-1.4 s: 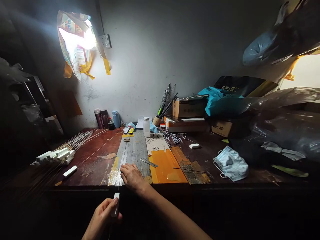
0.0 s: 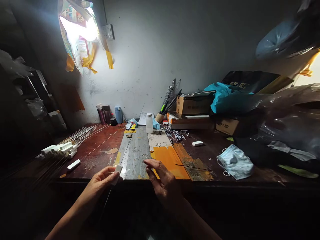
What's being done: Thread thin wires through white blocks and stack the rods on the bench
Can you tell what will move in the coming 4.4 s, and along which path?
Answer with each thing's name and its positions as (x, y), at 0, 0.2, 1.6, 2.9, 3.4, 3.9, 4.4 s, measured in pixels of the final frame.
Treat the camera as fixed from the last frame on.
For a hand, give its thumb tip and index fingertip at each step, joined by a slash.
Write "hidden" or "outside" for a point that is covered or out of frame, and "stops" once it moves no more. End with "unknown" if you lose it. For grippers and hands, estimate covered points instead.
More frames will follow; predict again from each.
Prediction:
white block threaded on a thin wire: (117, 174) (121, 158) (191, 225) (162, 222) hidden hidden hidden
left hand: (119, 170)/(119, 173) (124, 157)/(125, 159) (150, 151)/(152, 149) (143, 145)/(142, 142) (136, 156)/(137, 157) (137, 156)/(138, 158) (138, 155)/(139, 158)
right hand: (149, 170)/(143, 161) (162, 177)/(155, 166) outside unknown

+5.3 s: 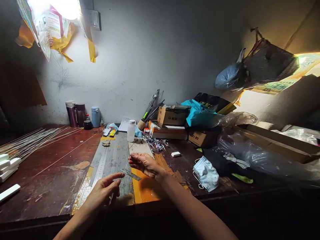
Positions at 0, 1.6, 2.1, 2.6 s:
left hand: (122, 177)/(124, 176) (127, 171)/(127, 176) unknown
right hand: (131, 156)/(131, 158) (125, 168)/(126, 171) (152, 147)/(154, 150) (145, 159)/(144, 161)

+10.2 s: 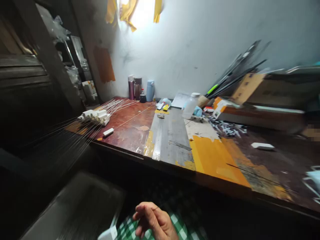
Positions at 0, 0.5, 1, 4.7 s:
white block threaded on a thin wire: hidden (151, 191) (156, 168) (289, 237)
right hand: (148, 206)/(135, 210) (161, 151)/(159, 155) (159, 148)/(157, 143) outside

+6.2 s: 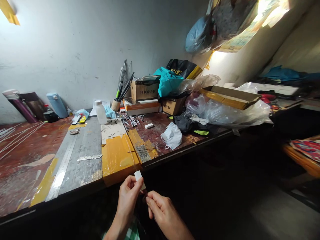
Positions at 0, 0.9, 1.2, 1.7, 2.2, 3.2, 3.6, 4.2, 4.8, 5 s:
left hand: (144, 177)/(141, 185) (141, 176)/(140, 183) (142, 174)/(140, 179) (147, 177)/(144, 184) (142, 175)/(138, 183) (142, 175)/(140, 182) (145, 174)/(142, 180) (145, 174)/(142, 181) (140, 173)/(139, 179) (140, 173)/(139, 177)
right hand: (146, 197)/(149, 212) (147, 206)/(145, 216) unknown

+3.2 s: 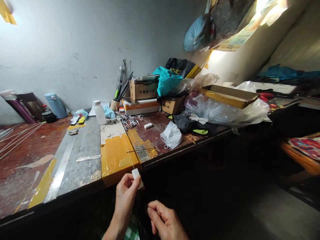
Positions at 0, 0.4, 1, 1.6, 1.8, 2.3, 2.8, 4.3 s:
white block threaded on a thin wire: (138, 178) (139, 177) (140, 178) (137, 176) (136, 176) (129, 182) (123, 185) hidden
left hand: (141, 175)/(139, 182) (144, 174)/(141, 180) (144, 174)/(142, 181) (140, 174)/(138, 179) (140, 173)/(139, 178) (134, 181)/(132, 185) (126, 183)/(125, 189) (190, 238)/(185, 231)
right hand: (147, 208)/(147, 218) (151, 209)/(149, 221) (145, 191)/(144, 201) (147, 204)/(147, 214) (151, 216)/(151, 229) (142, 210)/(142, 223) (136, 214)/(137, 227) unknown

